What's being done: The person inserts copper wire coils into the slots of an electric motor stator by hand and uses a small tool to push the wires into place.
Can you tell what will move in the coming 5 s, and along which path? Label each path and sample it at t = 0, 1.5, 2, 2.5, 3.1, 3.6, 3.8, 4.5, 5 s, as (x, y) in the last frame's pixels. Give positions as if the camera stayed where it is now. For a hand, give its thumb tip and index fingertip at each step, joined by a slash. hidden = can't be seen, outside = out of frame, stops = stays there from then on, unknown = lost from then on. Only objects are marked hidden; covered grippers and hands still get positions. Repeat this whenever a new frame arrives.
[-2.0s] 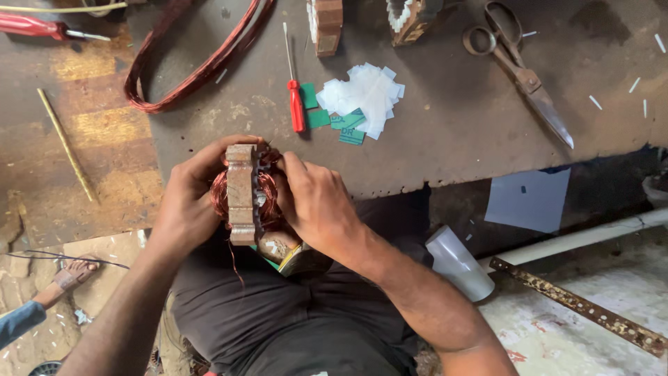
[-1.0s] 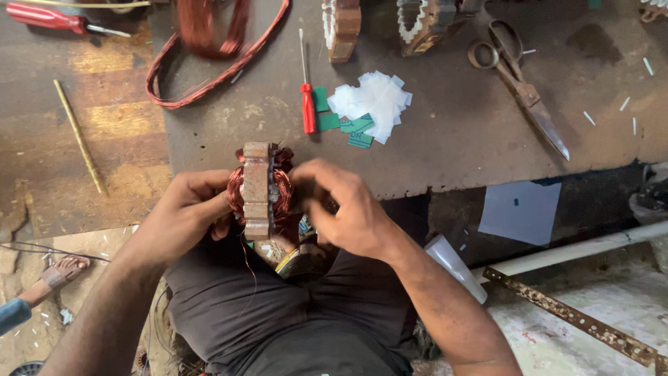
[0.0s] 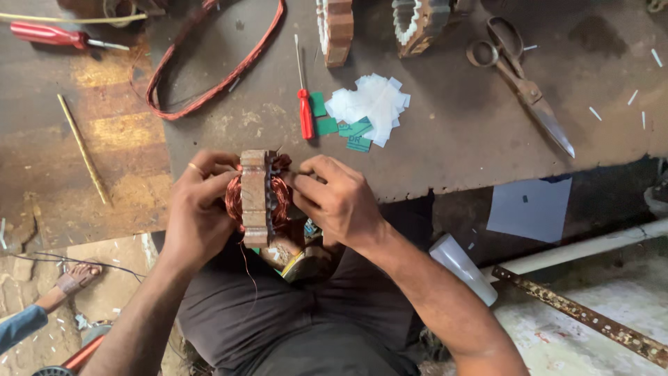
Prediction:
small white insulation paper piece: hidden hidden hidden hidden (390, 189) (404, 159) (394, 148) (382, 241) (355, 167)
small white insulation paper piece: hidden hidden hidden hidden (393, 165) (387, 166) (379, 171) (343, 197) (343, 197)
left hand: (251, 196)/(252, 177) (257, 174)/(253, 162) (263, 188)/(265, 147) (262, 194)/(262, 143) (192, 238)/(176, 233) (373, 218)/(389, 179) (371, 194)/(381, 152) (373, 246)/(372, 232) (153, 200)/(155, 196)
right hand: (294, 188)/(296, 181) (289, 193)/(289, 161) (288, 201)/(292, 164) (337, 170)/(329, 157) (390, 205)/(391, 191) (413, 170)/(418, 152) (415, 160)/(417, 150) (388, 245)/(394, 233) (362, 192)/(361, 178)

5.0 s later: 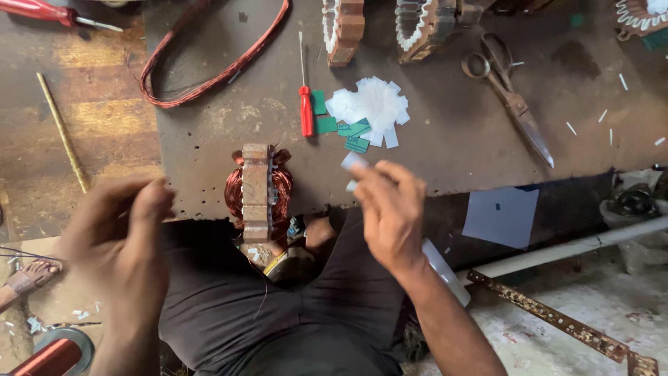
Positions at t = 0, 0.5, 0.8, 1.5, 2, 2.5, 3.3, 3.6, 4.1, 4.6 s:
stator with copper windings: (257, 193) (257, 189) (259, 188) (261, 190) (260, 187) (261, 188) (258, 183) (266, 181) (273, 174) (256, 178)
small white insulation paper piece: (354, 163) (286, 168) (284, 164) (286, 165) (283, 163) hidden hidden hidden hidden hidden
left hand: (152, 184)/(154, 180) (268, 181)/(265, 136) (269, 176)/(264, 131) (255, 174)/(268, 136) (269, 175)/(271, 135) (266, 186)/(261, 131) (253, 153)/(254, 145) (272, 162)/(269, 148) (280, 156)/(279, 142) (256, 152)/(267, 129)
right hand: (360, 188)/(360, 173) (295, 176)/(298, 168) (293, 177)/(298, 173) (294, 169)/(301, 171) (292, 174)/(307, 160) (292, 166)/(310, 150) (241, 243)/(252, 217) (241, 241)/(247, 215) (255, 233)/(253, 211) (264, 217)/(245, 198)

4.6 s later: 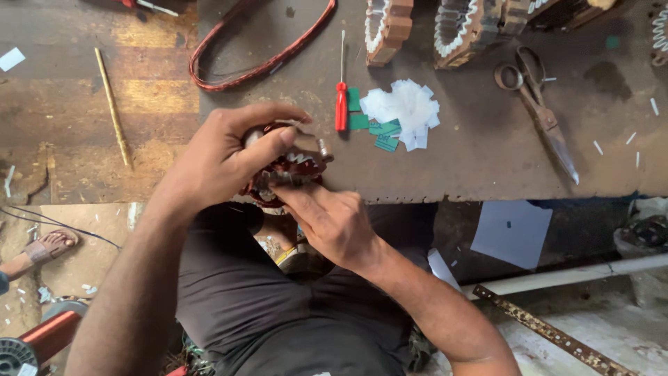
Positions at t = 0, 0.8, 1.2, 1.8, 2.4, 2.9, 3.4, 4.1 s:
stator with copper windings: (287, 162) (259, 189) (273, 159) (294, 150) (300, 143) (304, 141) (311, 147) (296, 171)
left hand: (293, 136)/(304, 115) (279, 209)/(202, 164) (270, 135)/(243, 92) (308, 132)/(299, 100) (314, 115)/(309, 102) (324, 116)/(315, 100) (352, 111)/(313, 86) (292, 221)/(283, 191)
right hand: (287, 202)/(274, 180) (279, 226)/(291, 218) (294, 220)/(275, 185) (273, 215)/(279, 191) (276, 194)/(274, 181) (297, 197)/(284, 188) (300, 196)/(294, 183) (312, 214)/(316, 191)

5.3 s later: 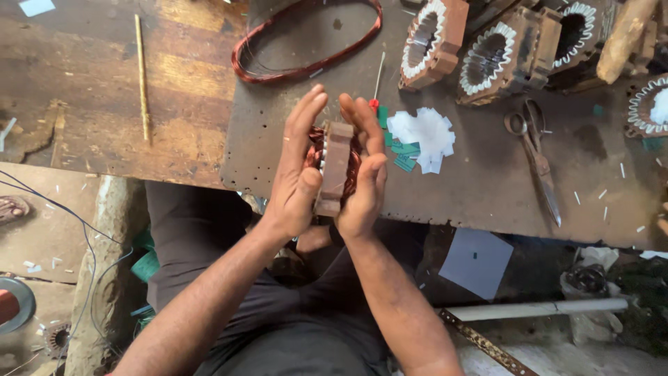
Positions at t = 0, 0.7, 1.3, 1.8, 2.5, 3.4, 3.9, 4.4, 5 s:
stator with copper windings: (334, 167) (332, 185) (323, 185) (322, 184) (317, 193) (299, 164) (306, 161) stops
small red screwdriver: (375, 103) (375, 103) (375, 103) (375, 103) (375, 103) (333, 250) (309, 212) (294, 207) (298, 203)
left hand: (311, 175)/(318, 95) (310, 219)/(308, 198) (301, 164)/(303, 188) (297, 179)/(298, 186) (325, 282)/(351, 196) (304, 142)/(275, 99) (320, 151)/(294, 126) (320, 129)/(321, 118) (308, 112)/(313, 112)
right hand: (380, 159)/(362, 97) (351, 204)/(348, 197) (341, 196)/(345, 165) (352, 203)/(358, 171) (432, 183)/(433, 176) (331, 256)/(333, 230) (310, 219)/(309, 196) (240, 273)/(270, 250) (248, 258)/(286, 260)

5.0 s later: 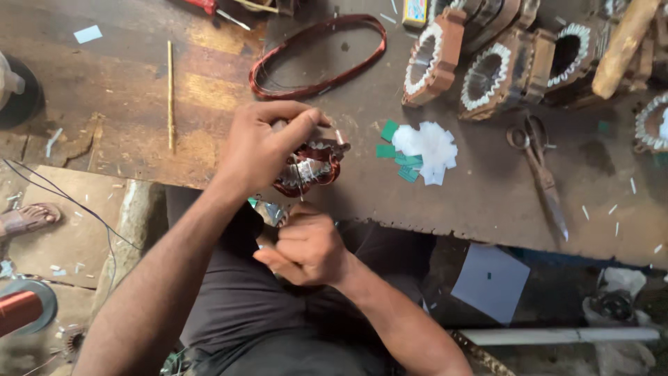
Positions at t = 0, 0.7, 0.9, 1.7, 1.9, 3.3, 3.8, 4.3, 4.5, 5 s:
stator with copper windings: (309, 159) (332, 157) (334, 156) (338, 150) (331, 152) (304, 177) stops
small red screwdriver: (302, 201) (332, 215) (333, 216) (335, 188) (331, 189) (409, 154) (401, 143) stops
long copper wire coil loop: (317, 60) (317, 60) (317, 60) (317, 60) (317, 60) outside (287, 291) (339, 282) (339, 294) (348, 290)
left hand: (312, 117)/(318, 118) (359, 132)/(353, 119) (361, 142)/(355, 130) (362, 125)/(352, 123) (358, 121)/(350, 117) outside/(364, 8) (221, 268)/(248, 261) (316, 277)/(315, 288) (295, 275)/(298, 279) (266, 274)/(265, 290)
right hand: (255, 253)/(291, 257) (290, 289)/(334, 286) (292, 290)/(339, 286) (286, 235)/(317, 243) (280, 236)/(311, 244) (382, 186)/(388, 184) (352, 297)/(340, 240) (358, 287)/(353, 273) (376, 308)/(378, 299) (437, 303)/(423, 309)

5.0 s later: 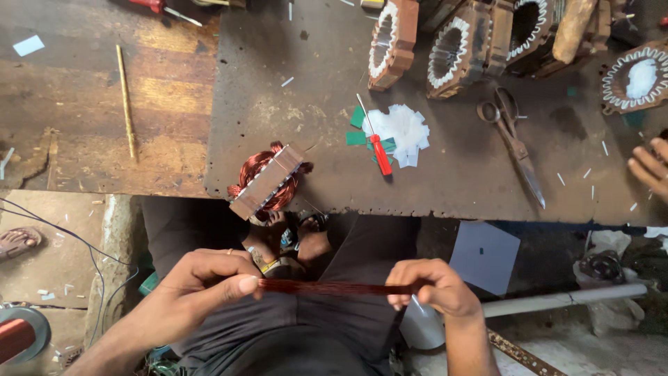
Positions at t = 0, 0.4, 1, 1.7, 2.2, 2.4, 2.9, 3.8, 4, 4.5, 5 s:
stator with copper windings: (267, 182) (267, 182) (267, 182) (267, 182) (267, 182) (267, 182) (261, 171) (275, 171) (280, 174) stops
long copper wire coil loop: (334, 287) (329, 254) (323, 259) (401, 240) (385, 246) (387, 242) (379, 239) (335, 180) (324, 179) (317, 172) (318, 171)
left hand: (250, 279)/(251, 295) (253, 239)/(260, 266) (279, 232)/(288, 261) (282, 217)/(275, 183) (272, 179)/(259, 150) (262, 172)/(244, 141) (255, 171)/(222, 125) (261, 157)/(269, 155) (263, 160)/(269, 151) (266, 163)/(259, 160) (268, 157)/(261, 156)
right hand: (424, 292)/(413, 298) (418, 252)/(397, 267) (314, 283)/(316, 262) (391, 261)/(390, 255) (377, 263)/(374, 257) (377, 261)/(375, 254) (371, 256)/(377, 249) (305, 185)/(308, 173) (309, 187)/(311, 177) (305, 184)/(310, 175) (307, 180)/(310, 174)

